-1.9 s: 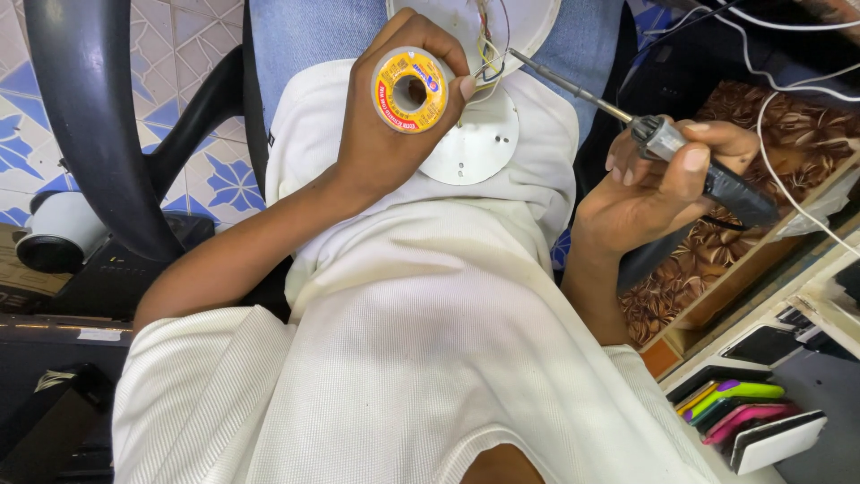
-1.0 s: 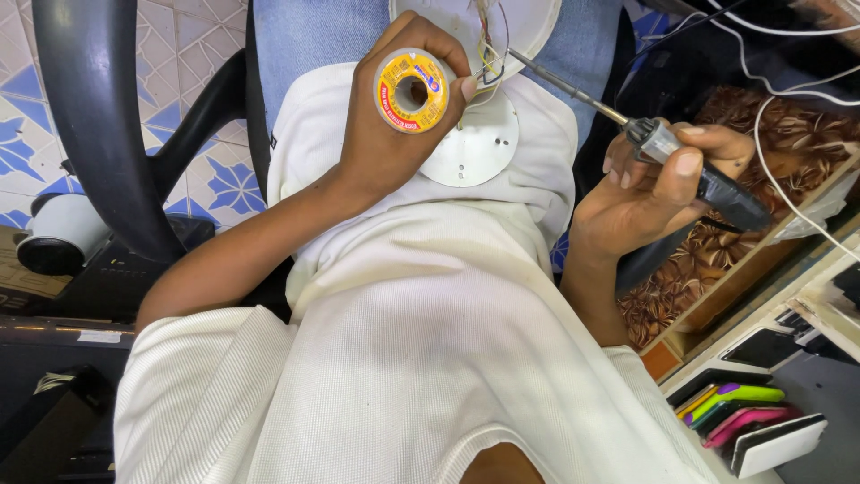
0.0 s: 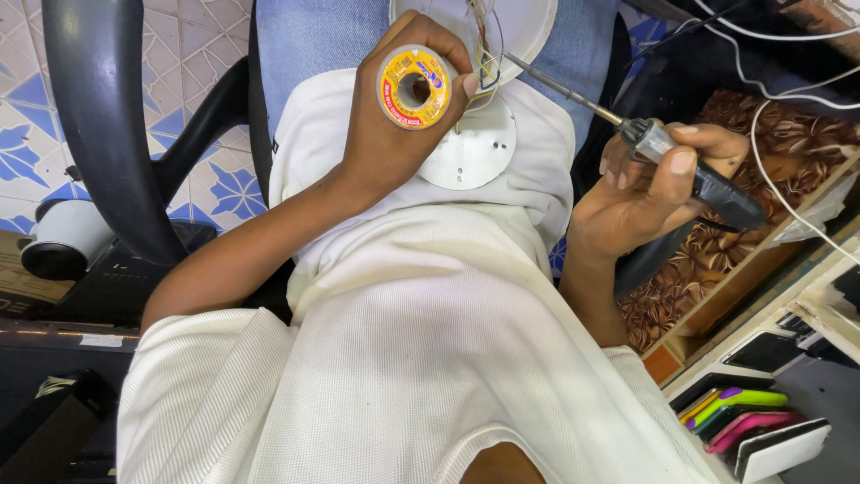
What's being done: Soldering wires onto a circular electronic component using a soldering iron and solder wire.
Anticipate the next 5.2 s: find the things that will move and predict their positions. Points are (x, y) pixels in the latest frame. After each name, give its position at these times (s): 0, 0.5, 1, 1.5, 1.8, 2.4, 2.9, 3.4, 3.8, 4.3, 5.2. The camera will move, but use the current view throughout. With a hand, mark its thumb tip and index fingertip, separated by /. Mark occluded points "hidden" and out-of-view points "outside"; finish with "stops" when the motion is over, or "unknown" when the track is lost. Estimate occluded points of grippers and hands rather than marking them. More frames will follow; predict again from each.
solder wire spool with yellow label: (414, 87) (415, 86) (417, 82) (417, 80) (419, 80) (424, 80) (425, 79) (424, 74) (425, 74) (428, 76) (422, 68)
left hand: (478, 70)/(461, 82) (480, 71)/(463, 79) (482, 63)/(466, 72) (483, 62)/(466, 71) (484, 63)/(468, 72) (487, 63)/(471, 72) (491, 62)/(476, 70) (491, 55)/(474, 65) (490, 58)/(475, 67) (493, 59)/(477, 65) (487, 49)/(472, 60)

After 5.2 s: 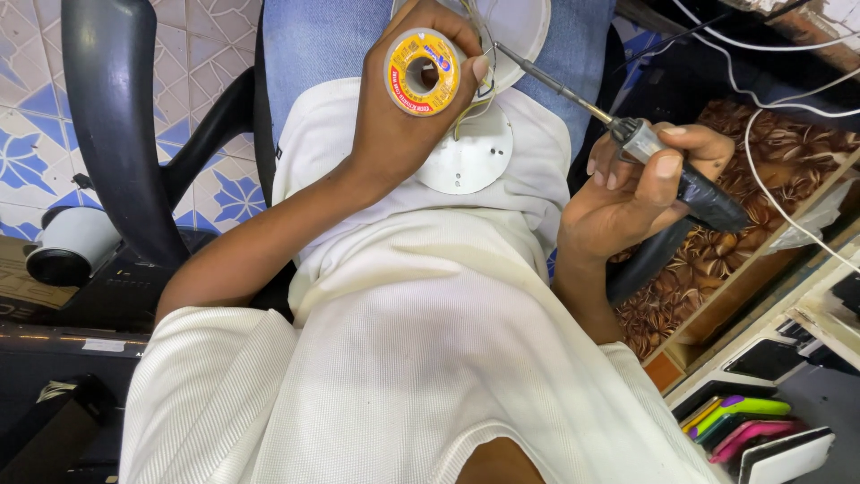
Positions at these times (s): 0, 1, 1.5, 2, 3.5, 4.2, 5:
solder wire spool with yellow label: (422, 73) (417, 66) (402, 64) (362, 78) (451, 112) (471, 125) (448, 106)
soldering iron with black handle: (641, 141) (638, 136) (661, 141) (670, 147) (597, 27) (628, 87) (620, 82)
round white lamp housing with wires: (490, 27) (490, 27) (490, 27) (490, 27) (490, 27) (490, 27) (531, 45)
left hand: (485, 54)/(470, 65) (481, 49)/(466, 60) (472, 44)/(456, 46) (447, 43)/(421, 55) (495, 108)/(500, 99) (489, 131)/(505, 113) (498, 57)/(493, 47)
right hand: (669, 156)/(665, 144) (667, 150)/(664, 142) (689, 156)/(681, 141) (698, 163)/(687, 147) (532, 73)/(561, 48) (569, 111)/(599, 97) (544, 97)/(596, 83)

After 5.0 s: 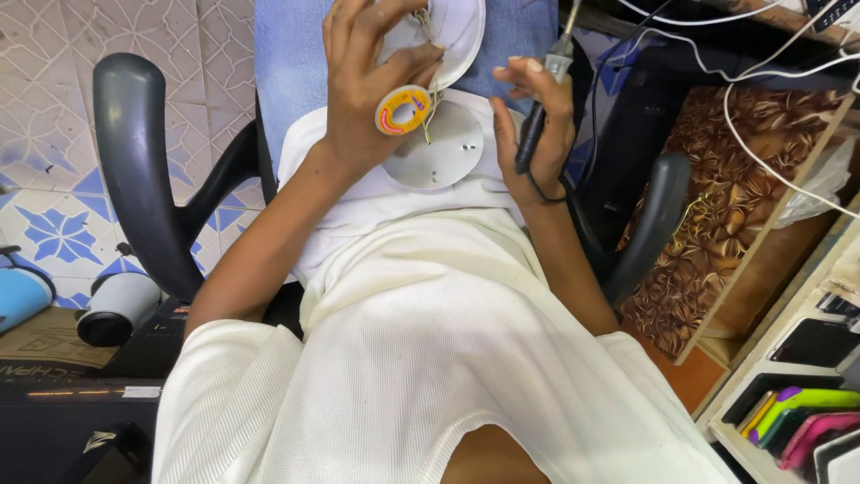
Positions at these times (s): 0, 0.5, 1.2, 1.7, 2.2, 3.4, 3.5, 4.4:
solder wire spool with yellow label: (403, 110) (334, 62) (311, 66) (311, 69) (315, 72) (320, 74) (322, 75) (298, 37)
soldering iron with black handle: (556, 67) (579, 30) (512, 20) (534, 34) (520, 26) (581, 39) (601, 33) (520, 39)
round white lamp housing with wires: (433, 30) outside outside outside outside outside outside outside
round metal LED plate with driver: (435, 147) (421, 119) (420, 115) (416, 121) (419, 123) (420, 126) (420, 126) (404, 112)
left hand: (436, 59)/(435, 54) (386, 6)/(383, 9) (363, 20)/(362, 13) (362, 22)/(359, 22) (364, 25)/(364, 24) (369, 28)/(371, 23) (372, 29)/(371, 28) outside
right hand: (497, 95)/(531, 70) (533, 72)/(548, 36) (485, 50)/(471, 36) (491, 56)/(482, 44) (488, 47)/(480, 48) (533, 47)/(530, 39) (543, 44)/(545, 38) (466, 55)/(460, 40)

